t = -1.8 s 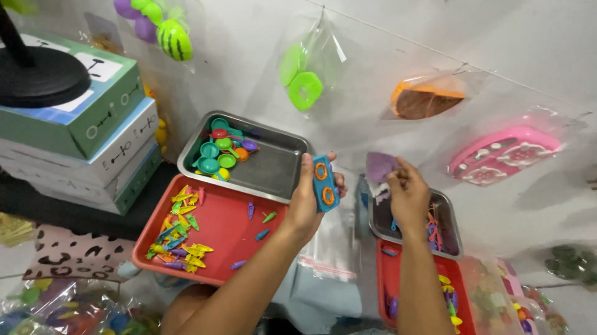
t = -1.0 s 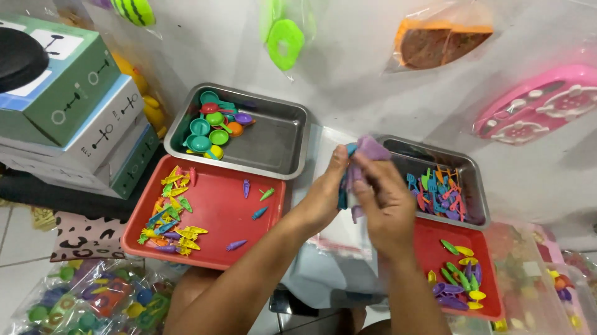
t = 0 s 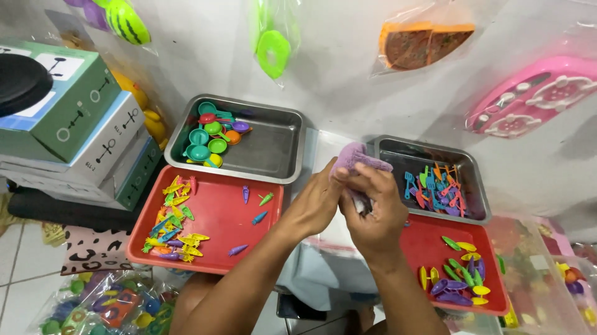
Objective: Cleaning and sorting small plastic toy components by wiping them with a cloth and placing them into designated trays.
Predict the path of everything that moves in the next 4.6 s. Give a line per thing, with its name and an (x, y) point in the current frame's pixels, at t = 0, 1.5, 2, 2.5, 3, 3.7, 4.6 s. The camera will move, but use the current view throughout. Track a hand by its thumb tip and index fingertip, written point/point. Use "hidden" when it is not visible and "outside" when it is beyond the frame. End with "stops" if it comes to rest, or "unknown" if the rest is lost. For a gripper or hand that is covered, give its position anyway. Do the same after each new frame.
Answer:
blue toy stove with orange burners: hidden (301, 163) (317, 181) (324, 182) (326, 182) (351, 173) (348, 170)
purple and grey cloth: (357, 165) (339, 164) (354, 190) (351, 224) (350, 226) (370, 220) (363, 221)
left hand: (346, 160)/(356, 173) (262, 142)/(284, 133) (292, 156)/(317, 145) (314, 169)/(327, 146) (307, 160)/(325, 143) (361, 181)/(357, 182) (355, 175)/(352, 188)
right hand: (333, 183)/(351, 166) (350, 180)/(349, 170) (370, 192)/(360, 181) (335, 213)/(342, 199) (329, 214)/(344, 201) (375, 185)/(373, 179) (379, 178)/(368, 173)

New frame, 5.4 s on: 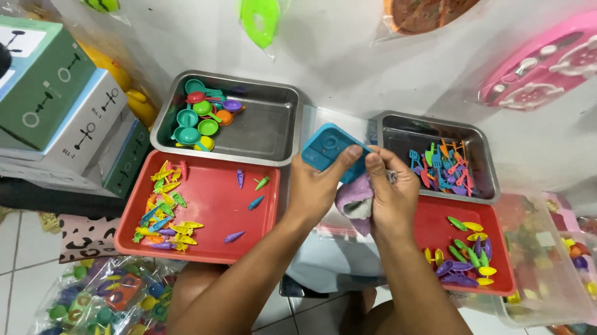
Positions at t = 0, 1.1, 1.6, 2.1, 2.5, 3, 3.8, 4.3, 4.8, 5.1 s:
blue toy stove with orange burners: (336, 153) (340, 149) (329, 150) (350, 171) (333, 141) (296, 143) (331, 134) (342, 172) (325, 146) (325, 135)
purple and grey cloth: (356, 200) (366, 200) (389, 183) (369, 159) (340, 167) (322, 167) (344, 165) (365, 146) (328, 174) (335, 162)
left hand: (360, 148)/(355, 167) (346, 139)/(342, 142) (317, 126)/(334, 103) (337, 143)/(365, 117) (309, 132)/(349, 113) (257, 120)/(299, 99) (298, 124)/(339, 108) (321, 134)/(354, 134) (295, 121)/(337, 116) (304, 126)/(337, 123)
right hand: (371, 157)/(366, 153) (369, 160)/(366, 155) (419, 183)/(422, 149) (357, 167)/(356, 149) (337, 188)/(331, 172) (327, 199)/(315, 177) (336, 177)/(332, 167) (358, 161)/(360, 144) (318, 202)/(319, 186) (325, 185)/(323, 170)

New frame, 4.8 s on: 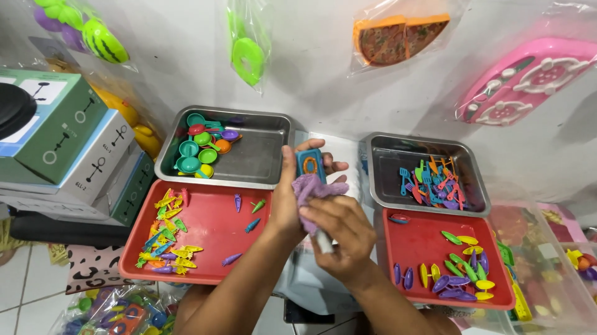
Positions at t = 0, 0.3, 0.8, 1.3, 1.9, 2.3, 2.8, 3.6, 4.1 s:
blue toy stove with orange burners: (311, 169) (310, 160) (325, 170) (290, 174) (310, 174) (323, 188) (304, 173) (307, 175) (311, 191)
purple and grey cloth: (314, 195) (319, 184) (366, 177) (339, 192) (327, 211) (351, 192) (317, 193) (320, 207) (368, 190)
left hand: (282, 149)/(321, 142) (290, 153)/(322, 148) (297, 152)/(310, 131) (250, 146)/(291, 139) (293, 154)/(323, 149) (303, 160)/(336, 148) (279, 148)/(329, 153) (280, 146)/(332, 144) (303, 154)/(323, 140)
right hand: (307, 222)/(305, 206) (311, 205)/(308, 191) (353, 181)/(359, 169) (343, 200)/(349, 177) (322, 215)/(317, 192) (339, 206)/(342, 185) (316, 201)/(314, 185) (327, 212)/(313, 198) (361, 183)/(356, 185)

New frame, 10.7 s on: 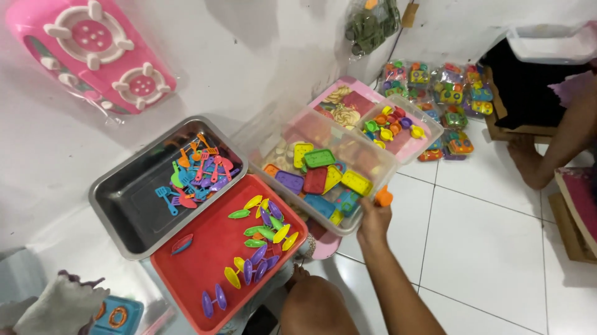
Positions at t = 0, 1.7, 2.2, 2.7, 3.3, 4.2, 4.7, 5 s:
purple and grey cloth: hidden hidden hidden (57, 290) (13, 289) (32, 289) (6, 298) (9, 322)
small orange toy cup: (383, 197) (444, 129) (406, 187) (369, 178) (25, 270) (32, 266) (50, 263) (63, 256)
large clear bin of toy stove plates: (317, 167) (295, 130) stops
small clear tub of toy cups: (399, 128) (406, 116) (362, 171) (341, 187) stops
right hand: (358, 202)/(372, 192) (426, 138)/(444, 131) (389, 189)/(404, 190) (364, 179)/(371, 169) (14, 296)/(5, 263) (31, 298)/(23, 254) (50, 287)/(42, 247) (65, 268)/(57, 237)

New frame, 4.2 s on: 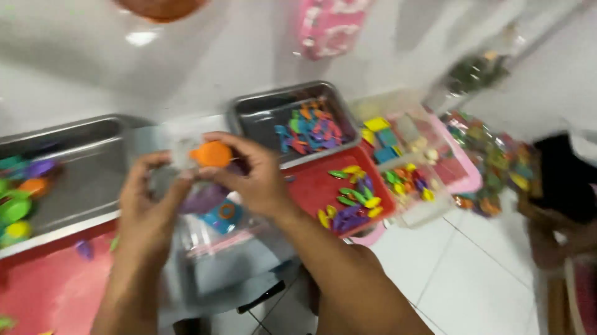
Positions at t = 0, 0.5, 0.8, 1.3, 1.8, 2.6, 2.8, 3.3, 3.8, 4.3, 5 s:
purple and grey cloth: (194, 175) (210, 168) (214, 187) (197, 204) (168, 176) (220, 175) (220, 199) (195, 171) (226, 188) (209, 174) (229, 209)
small orange toy cup: (214, 154) (235, 157) (235, 157) (238, 163) (225, 169) (246, 155) (236, 162) (228, 171) (238, 169) (216, 187) hidden
left hand: (191, 179)/(175, 162) (211, 172)/(211, 170) (219, 181)/(201, 189) (204, 166)/(172, 181) (164, 156)/(187, 179) (231, 180)/(218, 199) (201, 168)/(218, 195) (165, 165)/(200, 180) (222, 186)/(214, 192) (203, 161)/(211, 189) (221, 181)/(226, 199)
right hand: (204, 180)/(208, 142) (229, 176)/(231, 142) (240, 166)/(231, 141) (248, 169)/(236, 145) (225, 187)/(224, 153) (241, 169)/(234, 143) (228, 179)/(231, 145) (221, 183)/(220, 153) (222, 188)/(245, 156) (206, 202)/(214, 170) (217, 181)/(216, 170)

